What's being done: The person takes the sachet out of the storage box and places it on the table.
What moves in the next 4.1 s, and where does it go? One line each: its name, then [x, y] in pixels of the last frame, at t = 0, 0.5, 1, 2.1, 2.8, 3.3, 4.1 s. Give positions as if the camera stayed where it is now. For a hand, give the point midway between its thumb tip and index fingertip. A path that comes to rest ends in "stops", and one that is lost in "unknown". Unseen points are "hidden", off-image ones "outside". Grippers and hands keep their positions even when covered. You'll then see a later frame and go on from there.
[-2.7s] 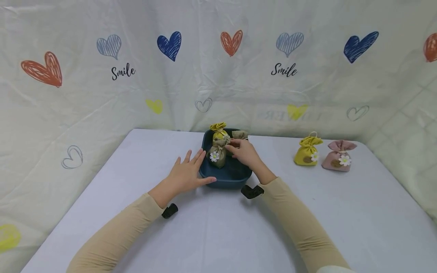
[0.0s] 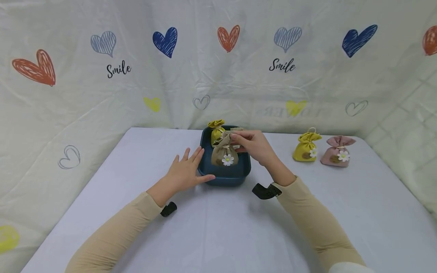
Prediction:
beige sachet with white flower: [225, 152] [238, 155] [255, 154] [286, 159] [299, 157] [310, 157] [328, 159]
right hand: [236, 135] [252, 137] [270, 135] [302, 141] [316, 139] [328, 139] [347, 141]

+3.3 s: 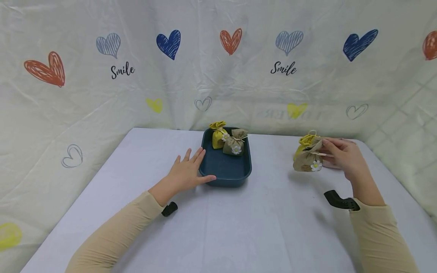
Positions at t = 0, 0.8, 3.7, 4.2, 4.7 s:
beige sachet with white flower: [309, 159] [327, 161] hidden hidden [371, 166]
right hand: [327, 141] [346, 143] unknown

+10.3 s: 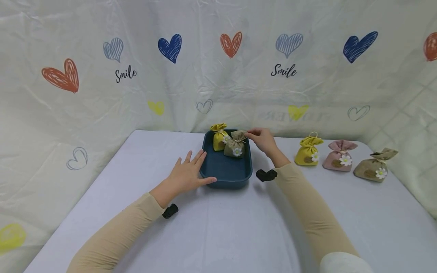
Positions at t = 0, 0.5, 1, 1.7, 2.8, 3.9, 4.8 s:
beige sachet with white flower: [235, 145] [234, 146] [235, 145] [235, 143] [245, 146] [260, 155] [282, 157]
right hand: [251, 133] [247, 132] [245, 129] [245, 126] [258, 126] [274, 135] [299, 137]

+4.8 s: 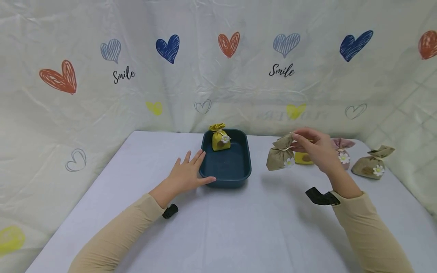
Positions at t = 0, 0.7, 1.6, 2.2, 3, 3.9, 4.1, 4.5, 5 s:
beige sachet with white flower: [281, 155] [290, 161] [306, 163] [314, 169] [316, 172] stops
right hand: [297, 136] [309, 143] [327, 149] [336, 153] [338, 156] [340, 158] [341, 157] [347, 153] [347, 145]

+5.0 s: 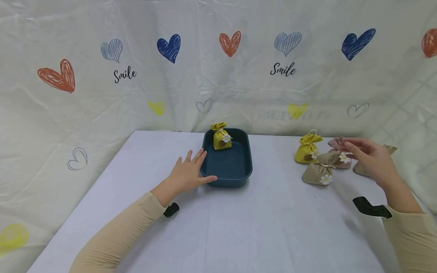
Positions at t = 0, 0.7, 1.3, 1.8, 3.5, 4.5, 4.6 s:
right hand: [349, 144] [327, 136] [296, 134] [282, 129] [251, 116] [233, 123] [232, 124]

